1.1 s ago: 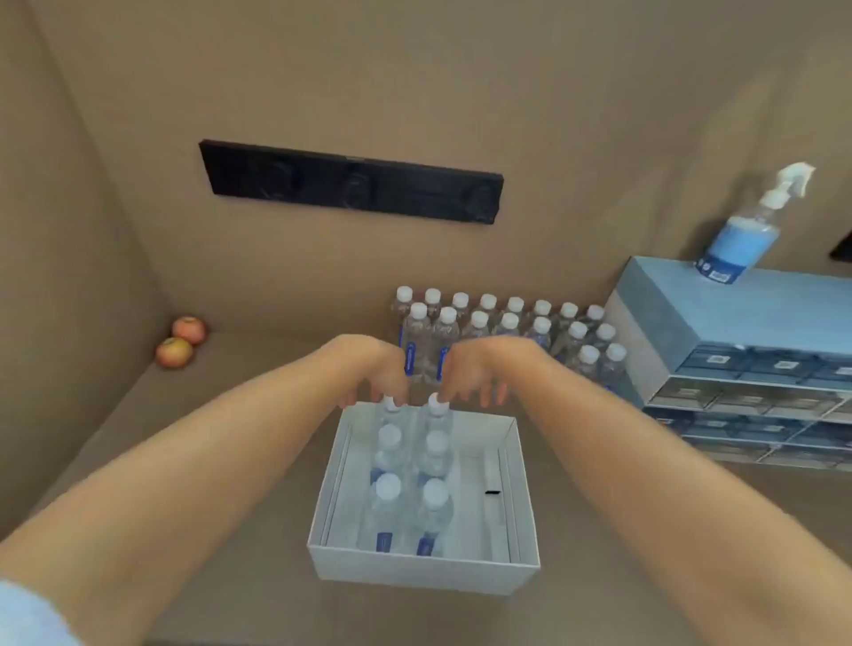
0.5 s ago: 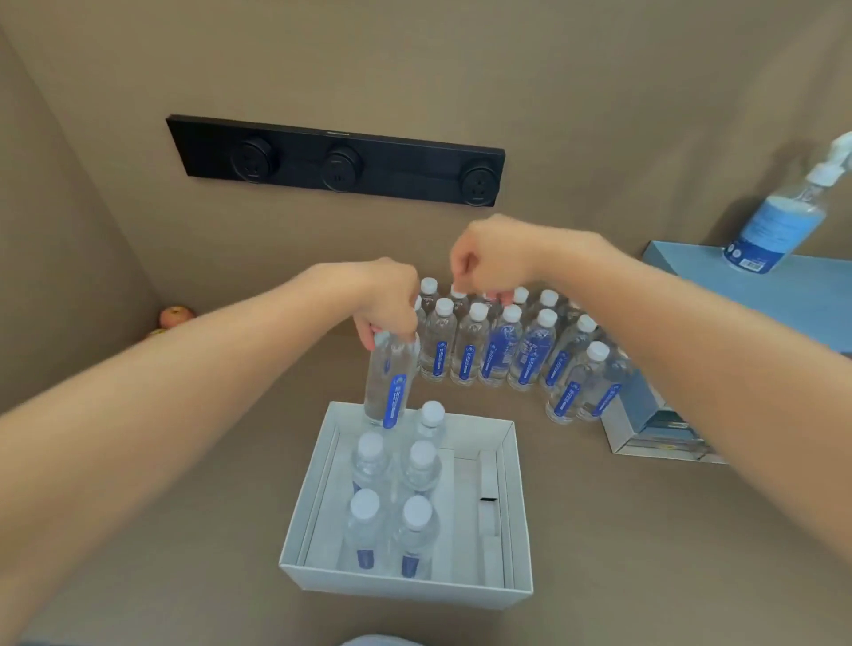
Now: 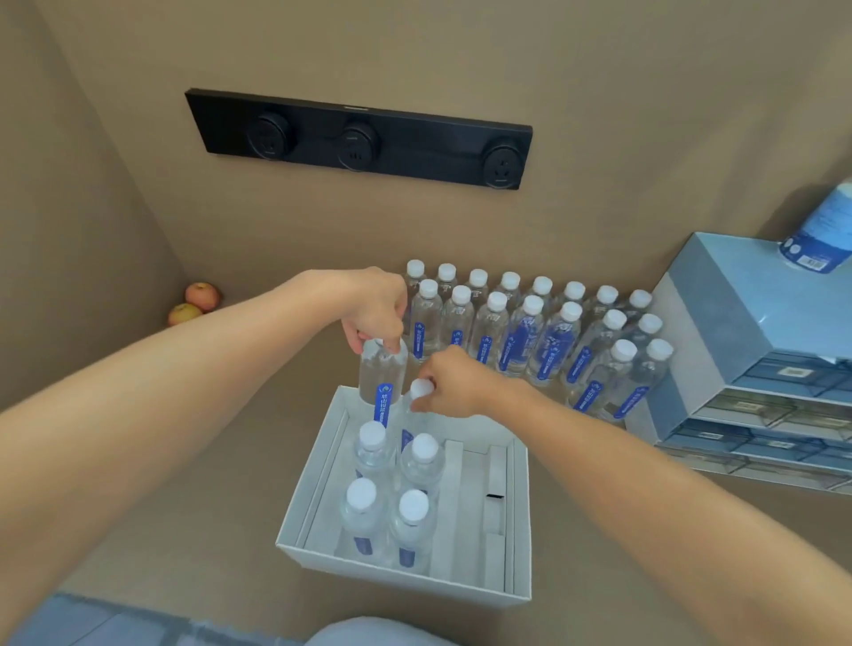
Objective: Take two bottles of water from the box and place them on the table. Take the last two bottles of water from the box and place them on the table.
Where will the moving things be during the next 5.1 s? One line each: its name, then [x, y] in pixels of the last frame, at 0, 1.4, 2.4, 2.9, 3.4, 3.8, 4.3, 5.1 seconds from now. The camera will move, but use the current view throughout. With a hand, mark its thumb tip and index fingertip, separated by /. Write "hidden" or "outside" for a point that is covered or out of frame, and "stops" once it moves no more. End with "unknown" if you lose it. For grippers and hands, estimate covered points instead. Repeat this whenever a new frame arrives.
clear water bottle with blue label: [382, 380] [538, 368] [521, 367] stops
clear water bottle with blue label: [415, 421] [564, 374] stops
clear water bottle with blue label: [373, 457] [373, 457] [368, 453] [422, 343] [454, 357] [455, 359] [448, 359] [448, 359]
clear water bottle with blue label: [421, 468] hidden [413, 466] [463, 355] [489, 358] [487, 362] [478, 360] [478, 360]
clear water bottle with blue label: [362, 521] [362, 521] [362, 521] [362, 521] [362, 521] [362, 521] [362, 521] [353, 495]
clear water bottle with blue label: [411, 531] [411, 531] [411, 531] [411, 531] [411, 531] [411, 531] [411, 531] [408, 500]
left hand: [395, 346]/[379, 335] [546, 348]/[543, 344] [368, 443]/[382, 427] [441, 313]/[442, 298] [460, 337]/[464, 332] [461, 339]/[465, 330] [431, 380]/[434, 361] [354, 463]/[351, 455]
right hand: [416, 406]/[442, 401] [579, 350]/[586, 346] [406, 447]/[420, 431] [478, 308]/[482, 298] [500, 333]/[496, 330] [496, 340]/[495, 337] [459, 386]/[459, 373] [411, 475]/[408, 451]

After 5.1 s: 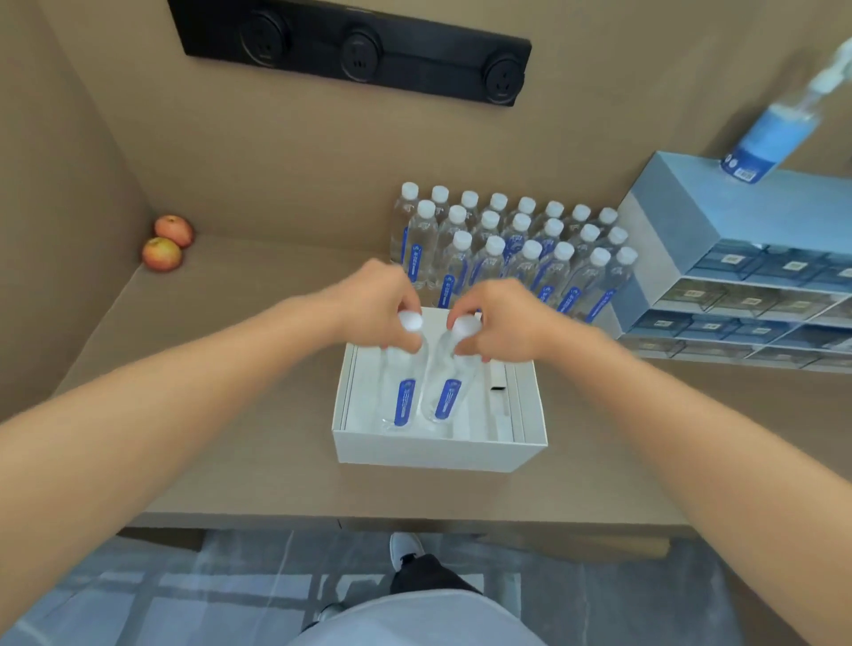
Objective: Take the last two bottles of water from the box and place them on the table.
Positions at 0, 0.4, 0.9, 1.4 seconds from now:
clear water bottle with blue label: [403, 377] [398, 230] [394, 275] [390, 273]
clear water bottle with blue label: [450, 377] [438, 233] [423, 277] [423, 271]
left hand: [411, 343]/[405, 338] [409, 195]/[405, 193] [398, 248]/[396, 248] [393, 243]/[390, 218]
right hand: [459, 350]/[452, 333] [443, 199]/[443, 188] [430, 251]/[424, 249] [435, 237]/[422, 232]

